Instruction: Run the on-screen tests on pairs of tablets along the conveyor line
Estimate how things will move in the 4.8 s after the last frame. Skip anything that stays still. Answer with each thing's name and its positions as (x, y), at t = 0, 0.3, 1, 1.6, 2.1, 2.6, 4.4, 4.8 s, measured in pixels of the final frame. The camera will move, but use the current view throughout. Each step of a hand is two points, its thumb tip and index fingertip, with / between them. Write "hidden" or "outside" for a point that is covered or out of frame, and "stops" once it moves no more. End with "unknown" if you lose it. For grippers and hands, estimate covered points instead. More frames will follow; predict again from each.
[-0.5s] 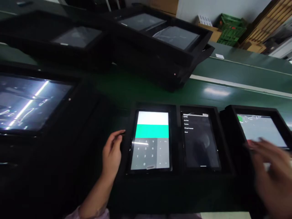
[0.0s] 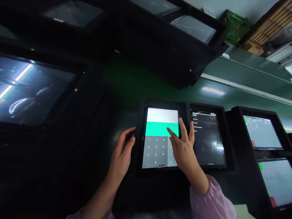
left hand: (134, 136)/(134, 130) (138, 137)/(133, 130) (149, 137)/(135, 123) (142, 135)/(135, 122) (141, 135)/(135, 122) (140, 133)/(133, 118) unknown
right hand: (174, 138)/(168, 129) (177, 137)/(170, 130) (170, 143)/(163, 138) (174, 137)/(168, 131) (175, 136)/(169, 130) (208, 129)/(201, 124) (225, 156)/(215, 155) (225, 156)/(215, 154)

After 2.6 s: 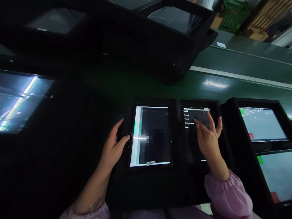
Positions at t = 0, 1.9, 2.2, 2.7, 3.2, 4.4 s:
black foam tray with two tablets: (176, 135) (176, 135) (176, 135) (176, 135) (181, 132) (184, 139)
right hand: (199, 125)/(194, 120) (219, 152)/(209, 152) (219, 152)/(208, 151) (222, 169)/(213, 173) (224, 153)/(214, 148) unknown

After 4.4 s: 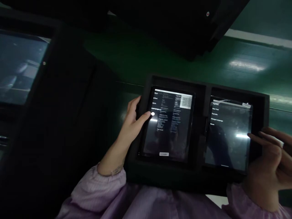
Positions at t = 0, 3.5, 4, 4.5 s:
black foam tray with two tablets: (16, 119) hidden (57, 140) (110, 139)
black tablet: hidden hidden (80, 181) (139, 161)

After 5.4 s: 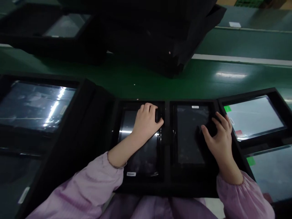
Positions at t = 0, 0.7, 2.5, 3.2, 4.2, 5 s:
black tablet: (193, 135) (193, 135) (193, 158) (199, 137) (195, 129) (195, 129)
left hand: (157, 117)/(156, 110) (157, 114)/(155, 109) (178, 141)/(181, 132) (157, 113)/(155, 96) (147, 96)/(144, 84) (133, 124)/(118, 111)
right hand: (202, 125)/(208, 119) (176, 154)/(182, 135) (247, 122)/(207, 124) (217, 137)/(215, 131) (209, 138)/(202, 135) (206, 136)/(200, 132)

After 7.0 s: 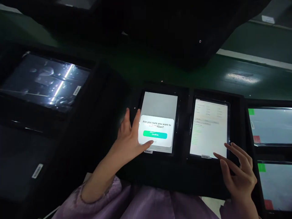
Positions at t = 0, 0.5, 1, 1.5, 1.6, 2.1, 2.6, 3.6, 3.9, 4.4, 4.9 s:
left hand: (151, 138)/(136, 109) (149, 132)/(133, 108) (128, 117)/(128, 109) (128, 118)/(129, 111) (128, 118)/(129, 111) (128, 117)/(130, 111) (128, 118)/(129, 111) (130, 119)/(130, 111) stops
right hand: (222, 157)/(214, 156) (168, 160)/(162, 156) (163, 146)/(158, 142) (157, 154)/(151, 152) (156, 154)/(150, 151) (162, 146)/(157, 142) (155, 147)/(151, 137) (172, 143)/(167, 137) (161, 145)/(156, 139) (168, 143)/(162, 137) (166, 143)/(160, 135)

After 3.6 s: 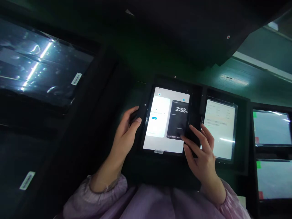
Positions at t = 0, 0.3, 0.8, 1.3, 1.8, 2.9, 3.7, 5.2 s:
left hand: (141, 116)/(139, 108) (141, 116)/(139, 108) (141, 116)/(139, 108) (141, 117)/(138, 108) (149, 117)/(140, 100) (167, 122)/(139, 95) (157, 115)/(133, 95) (152, 110)/(136, 95)
right hand: (185, 143)/(180, 137) (173, 146)/(168, 139) (181, 143)/(175, 137) (180, 144)/(174, 135) (228, 163)/(218, 160) (212, 160)/(204, 153) (219, 155)/(213, 148) (218, 141)/(209, 134)

